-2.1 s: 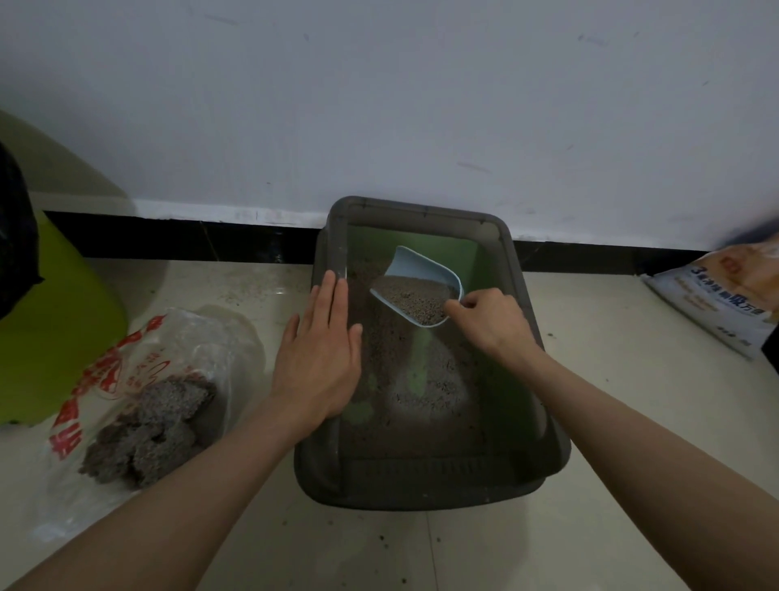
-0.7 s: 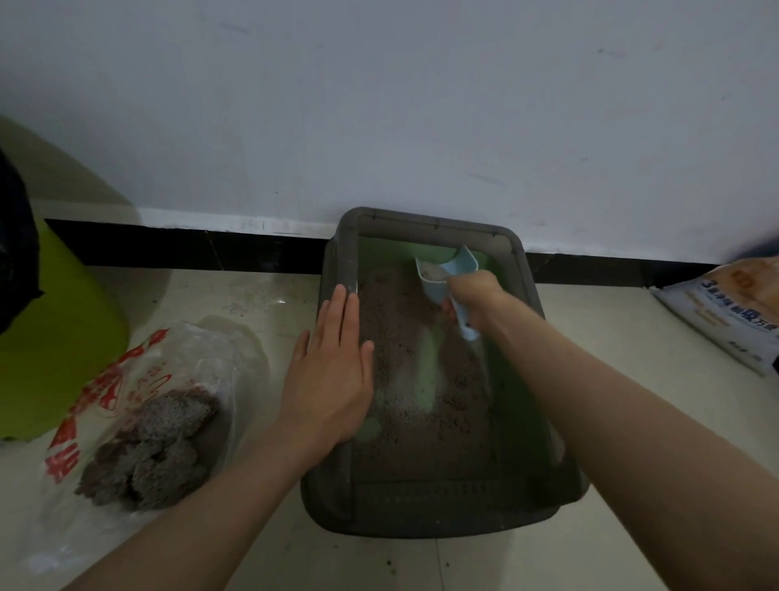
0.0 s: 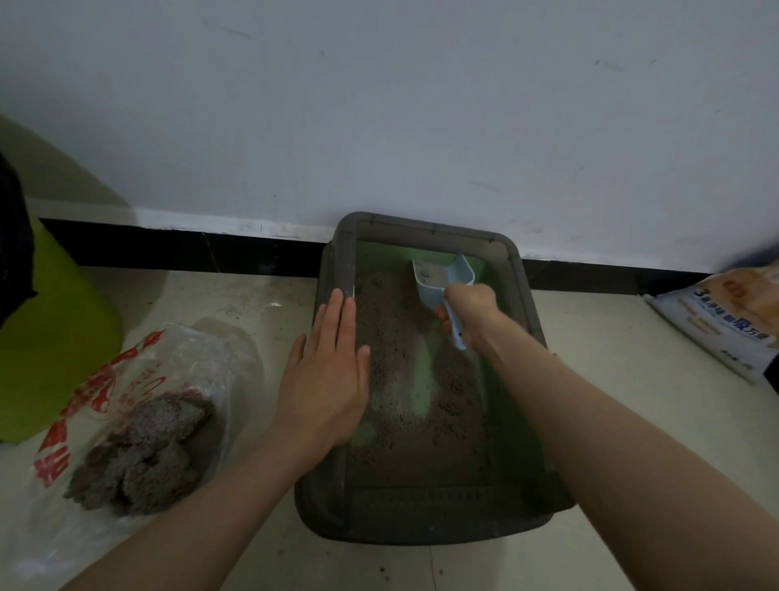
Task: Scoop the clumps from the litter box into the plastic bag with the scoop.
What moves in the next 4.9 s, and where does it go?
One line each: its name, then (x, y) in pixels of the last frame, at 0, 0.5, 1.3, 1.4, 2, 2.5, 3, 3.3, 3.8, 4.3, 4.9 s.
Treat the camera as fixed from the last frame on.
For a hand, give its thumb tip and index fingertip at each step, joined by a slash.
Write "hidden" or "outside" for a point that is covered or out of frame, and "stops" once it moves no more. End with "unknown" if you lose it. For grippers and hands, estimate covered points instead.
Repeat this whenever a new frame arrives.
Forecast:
light blue plastic scoop: (442, 284) (458, 309) (372, 310) (299, 339) (126, 481) (306, 360) (471, 410) (472, 414) (499, 414) (484, 455) (462, 399)
left hand: (363, 341)/(344, 290) (365, 342)/(348, 292) (263, 373)/(267, 332) (158, 399)/(164, 358) (27, 467)/(28, 474) (121, 426)/(126, 403) (381, 358)/(357, 306) (375, 350)/(358, 304) (368, 346)/(357, 309) (371, 345)/(364, 313) (373, 343)/(365, 313)
right hand: (448, 294)/(449, 299) (457, 340)/(449, 350) (391, 353)/(393, 390) (328, 384)/(334, 425) (135, 497)/(167, 465) (352, 392)/(347, 438) (476, 426)/(463, 424) (472, 435)/(459, 438) (497, 402)/(505, 386) (508, 432)/(504, 455) (460, 414)/(445, 412)

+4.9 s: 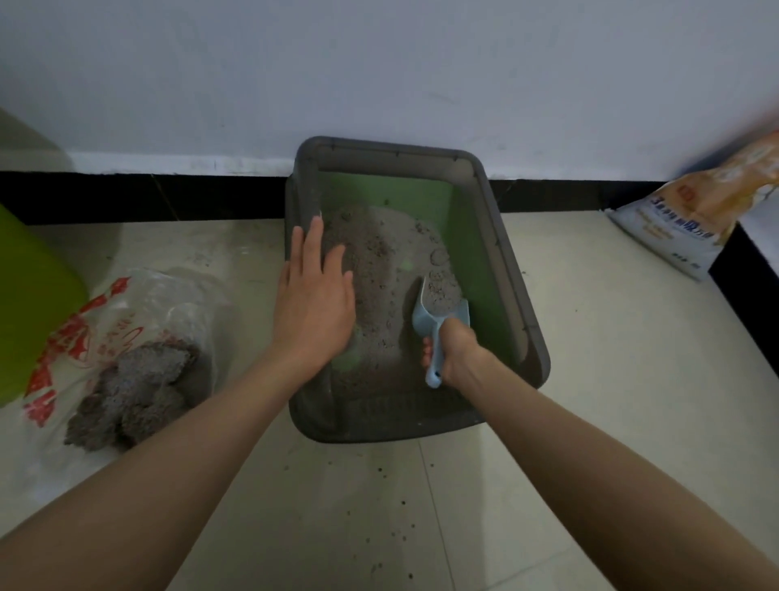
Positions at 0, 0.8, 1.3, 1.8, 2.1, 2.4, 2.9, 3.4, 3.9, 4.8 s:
light blue plastic scoop: (438, 317) (430, 257) (435, 245) (428, 250) (428, 251) (410, 245) (407, 216) (403, 206) (401, 203) (399, 197)
left hand: (347, 266)/(336, 240) (347, 272)/(344, 247) (346, 269)/(342, 251) (344, 274)/(340, 252) (344, 273)/(340, 254) (342, 272)/(340, 252) (341, 273)/(340, 252) (345, 269)/(341, 257) (344, 270)/(340, 257) (342, 269)/(334, 247)
right hand: (437, 331)/(424, 331) (436, 276)/(425, 287) (445, 271)/(433, 280) (438, 281)/(429, 290) (437, 284)/(428, 296) (428, 265)/(421, 285) (415, 225)/(407, 232) (415, 206)/(409, 211) (414, 195)/(406, 206) (416, 185)/(414, 191)

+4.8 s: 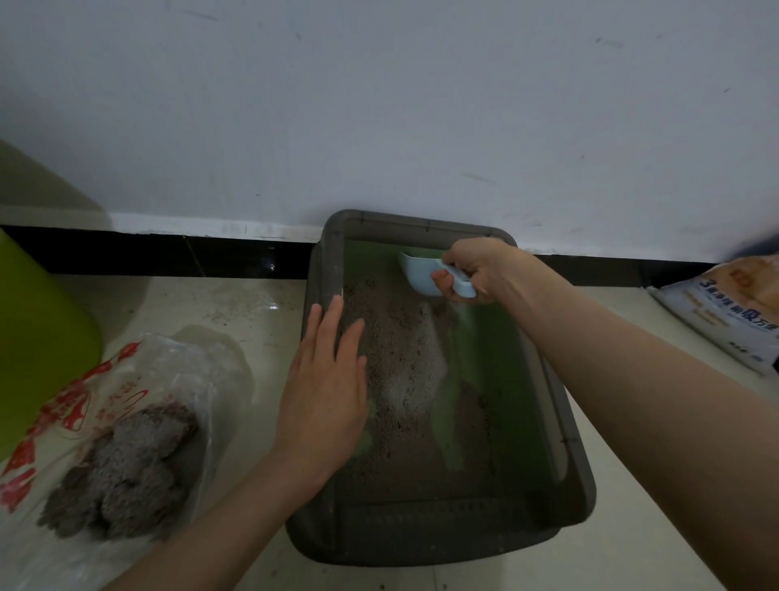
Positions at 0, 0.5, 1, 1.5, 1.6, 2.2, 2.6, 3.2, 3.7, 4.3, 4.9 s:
light blue plastic scoop: (427, 273) (428, 267) (429, 265) (429, 260) (428, 259) (429, 255) (427, 271) (435, 303) (419, 302) (118, 513) (145, 475)
left hand: (359, 354)/(353, 324) (352, 354)/(334, 302) (347, 358)/(332, 297) (347, 358)/(332, 297) (347, 359)/(332, 297) (349, 357)/(336, 299) (347, 360)/(334, 301) (351, 354)/(336, 293) (345, 346)/(332, 301) (1, 501)/outside outside/(9, 498)
right hand: (446, 261)/(444, 269) (442, 252)/(440, 258) (441, 247)/(447, 251) (441, 241)/(442, 245) (441, 239)/(442, 244) (438, 231)/(439, 242) (437, 249)/(430, 260) (437, 341)/(426, 339) (443, 354)/(426, 361) (165, 516)/(181, 564) (202, 468)/(225, 494)

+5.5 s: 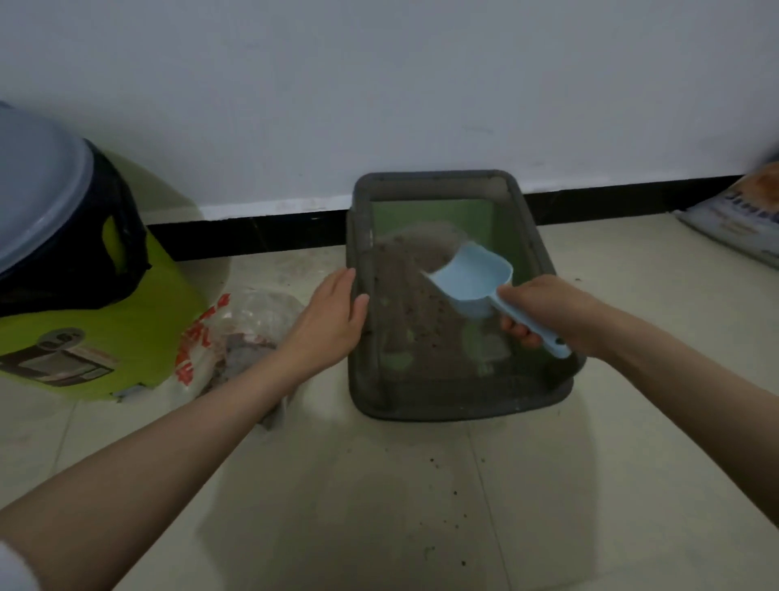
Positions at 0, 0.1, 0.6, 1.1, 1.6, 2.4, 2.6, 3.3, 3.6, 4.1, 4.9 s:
light blue plastic scoop: (476, 281) (473, 322) (479, 336) (459, 344) (400, 282) (409, 257) (404, 245) (435, 229) (430, 223) (431, 219) (447, 240)
left hand: (367, 291)/(357, 268) (380, 282)/(364, 257) (375, 270)/(352, 241) stops
right hand: (498, 292)/(500, 320) (491, 328)/(494, 345) (497, 337)/(508, 345) (478, 347)/(492, 370) (404, 299)/(401, 311) (411, 281)/(408, 293) (414, 274)/(412, 284) (445, 239)/(445, 256) (437, 230)/(433, 243) (436, 227)/(432, 239) (457, 276)/(452, 289)

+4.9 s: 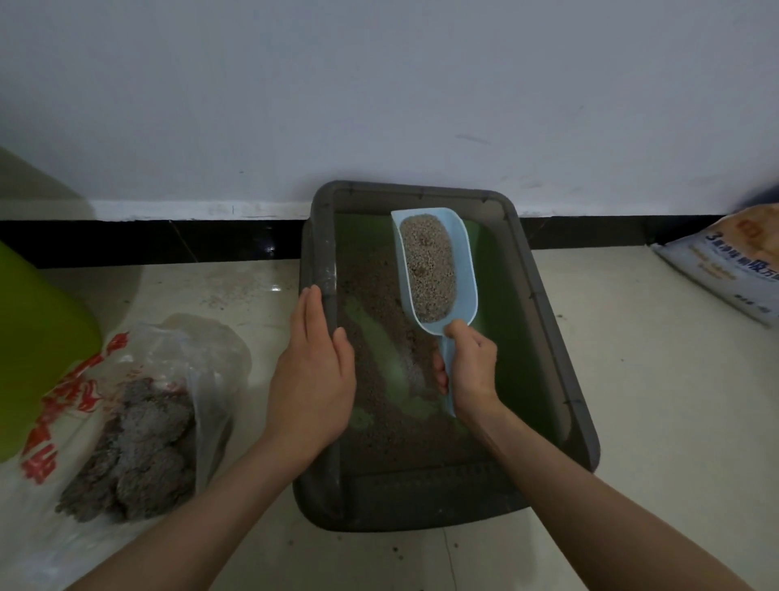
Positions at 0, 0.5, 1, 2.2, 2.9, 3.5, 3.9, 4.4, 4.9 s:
light blue plastic scoop: (436, 280) (422, 295) (415, 302) (416, 278) (413, 243) (409, 239) (402, 239) stops
right hand: (445, 326)/(438, 345) (417, 338)/(407, 353) (425, 326)/(420, 352) (432, 294)/(430, 318) (417, 242)/(417, 255) (416, 238)/(412, 250) (410, 227)/(406, 237) (409, 228)/(405, 234) (411, 222)/(407, 230)

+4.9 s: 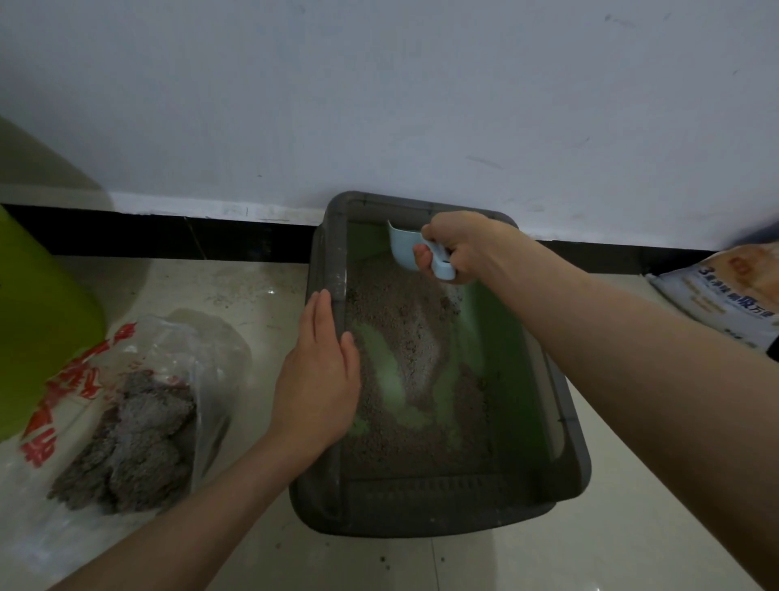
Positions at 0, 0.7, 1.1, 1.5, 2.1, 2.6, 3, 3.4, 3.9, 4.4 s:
light blue plastic scoop: (411, 249) (411, 249) (423, 272) (431, 274) (442, 324) (445, 299) (436, 295) (435, 304) (399, 303) (403, 301)
right hand: (421, 236)/(418, 244) (422, 234)/(420, 241) (427, 294)/(419, 308) (433, 295)/(419, 316) (450, 338)/(454, 361) (455, 312)/(457, 333) (443, 310)/(433, 329) (439, 331)/(426, 342) (404, 328)/(395, 337) (410, 334)/(400, 340)

